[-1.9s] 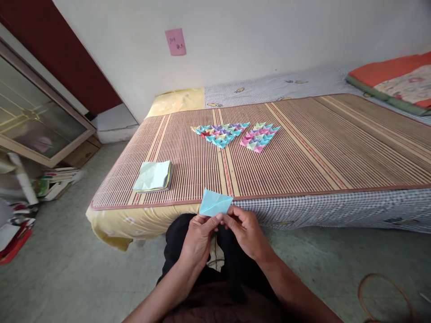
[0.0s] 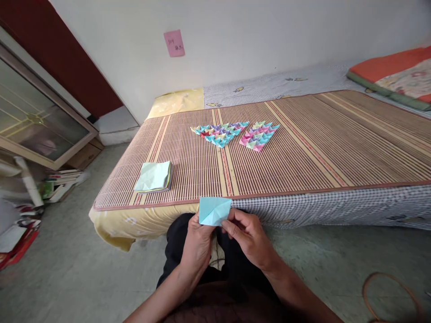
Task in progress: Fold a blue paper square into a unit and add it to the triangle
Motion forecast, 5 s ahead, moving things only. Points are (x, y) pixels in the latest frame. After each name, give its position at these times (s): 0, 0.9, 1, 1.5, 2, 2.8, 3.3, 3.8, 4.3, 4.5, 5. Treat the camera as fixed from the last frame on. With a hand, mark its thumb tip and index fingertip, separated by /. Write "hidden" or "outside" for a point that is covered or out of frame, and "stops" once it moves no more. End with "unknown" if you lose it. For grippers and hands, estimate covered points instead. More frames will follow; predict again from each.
left hand: (223, 215)/(216, 224) (217, 214)/(217, 218) (216, 216)/(216, 219) (221, 214)/(216, 219) (215, 213)/(212, 214) (218, 218)/(219, 215) (225, 216)/(223, 216) (227, 219)/(224, 216) (225, 218)/(222, 213) stops
right hand: (221, 221)/(225, 232) (224, 219)/(227, 231) (226, 216)/(228, 228) (221, 219)/(224, 230) (218, 220)/(224, 231) (230, 213)/(228, 220) (232, 216)/(228, 218) (232, 217)/(230, 218) (223, 219)/(226, 220) (222, 218)/(227, 221) (227, 215)/(226, 215)

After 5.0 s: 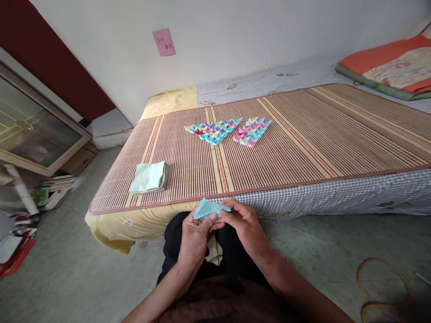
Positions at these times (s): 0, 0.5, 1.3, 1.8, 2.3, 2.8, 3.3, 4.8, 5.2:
light blue origami paper: (209, 209) (211, 208) (216, 208) (216, 208) (219, 208) (220, 208) (221, 210) (223, 212) (216, 207)
left hand: (219, 212)/(215, 209) (219, 213)/(214, 210) (218, 212)/(217, 208) (209, 209)/(213, 216) (216, 212)/(219, 211) (218, 212)/(217, 213) (215, 211)/(218, 215) (226, 220)/(220, 230) (220, 217)/(211, 225)
right hand: (220, 211)/(220, 212) (229, 200)/(224, 215) (220, 212)/(223, 218) (225, 210)/(226, 220) (220, 213)/(225, 219) (218, 214)/(223, 214) (218, 213)/(225, 219) (220, 210)/(221, 214) (218, 212)/(220, 220)

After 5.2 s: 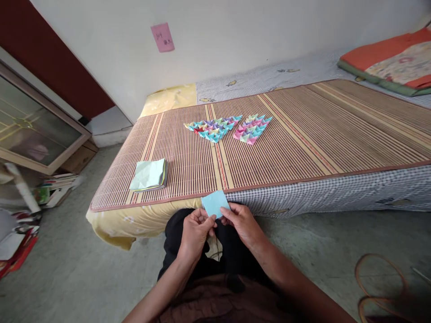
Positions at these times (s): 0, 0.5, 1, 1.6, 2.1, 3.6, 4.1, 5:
light blue origami paper: (215, 204) (218, 206) (215, 215) (216, 216) (215, 217) (218, 222) (212, 203) (212, 210)
left hand: (220, 214)/(211, 221) (214, 212)/(208, 217) (208, 207)/(205, 214) (212, 210)/(211, 214) (210, 210)/(211, 213) (212, 213)/(208, 220) (206, 209)/(206, 211) (209, 209)/(210, 211)
right hand: (218, 208)/(220, 216) (215, 209)/(213, 210) (216, 209)/(219, 214) (221, 207)/(222, 207) (223, 207)/(226, 217) (223, 206)/(227, 217) (212, 213)/(213, 214) (223, 209)/(220, 214)

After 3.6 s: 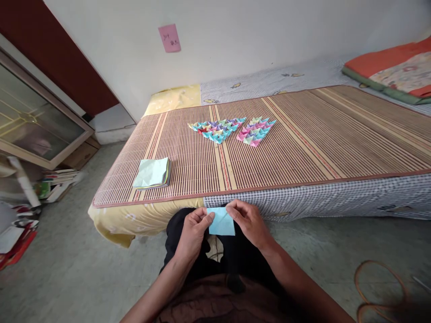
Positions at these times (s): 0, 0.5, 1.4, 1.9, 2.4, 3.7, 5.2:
light blue origami paper: (221, 222) (215, 203) (216, 209) (213, 214) (220, 219) stops
left hand: (215, 212)/(211, 219) (210, 208)/(209, 211) (213, 209)/(214, 211) (216, 214)/(215, 216) (224, 221)/(223, 227) (216, 222)/(216, 230) (219, 218)/(212, 225)
right hand: (227, 206)/(230, 217) (215, 213)/(215, 214) (226, 209)/(223, 214) (222, 214)/(222, 220) (223, 215)/(226, 221) (218, 217)/(223, 223) (224, 213)/(227, 220)

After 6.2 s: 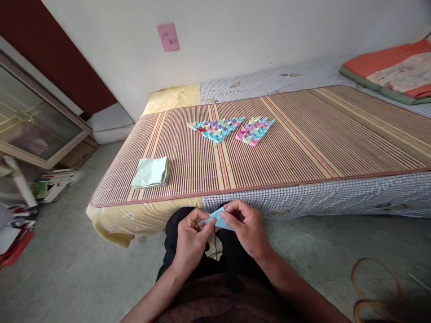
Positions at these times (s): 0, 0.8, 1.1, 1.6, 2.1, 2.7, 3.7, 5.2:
light blue origami paper: (220, 219) (221, 221) (220, 220) (222, 224) (221, 228) (214, 217) (211, 217) (211, 215)
left hand: (220, 218)/(211, 224) (221, 219)/(211, 223) (218, 216)/(208, 216) (224, 220)/(218, 219) (228, 226)/(214, 234) (217, 215)/(211, 224) (213, 215)/(207, 223) (210, 214)/(207, 220)
right hand: (223, 211)/(226, 217) (222, 211)/(223, 216) (223, 209)/(224, 215) (221, 215)/(224, 219) (218, 219)/(221, 224) (212, 222)/(222, 230) (221, 216)/(222, 216) (223, 215)/(222, 214)

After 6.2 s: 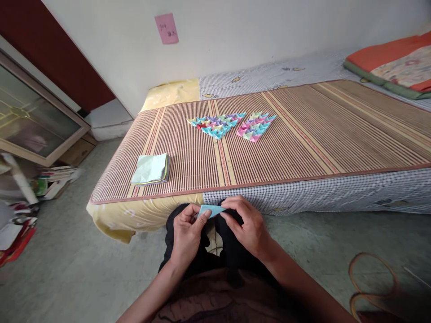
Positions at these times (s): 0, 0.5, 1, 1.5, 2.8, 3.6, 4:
left hand: (210, 209)/(206, 217) (210, 209)/(206, 218) (210, 209)/(206, 218) (210, 211)/(208, 220) (212, 213)/(210, 220) (216, 214)/(211, 222) (217, 214)/(210, 222)
right hand: (225, 212)/(222, 210) (224, 210)/(217, 209) (226, 211)/(220, 208) (225, 212)/(225, 211) (223, 215)/(225, 218) (224, 214)/(228, 218) (220, 219)/(222, 219)

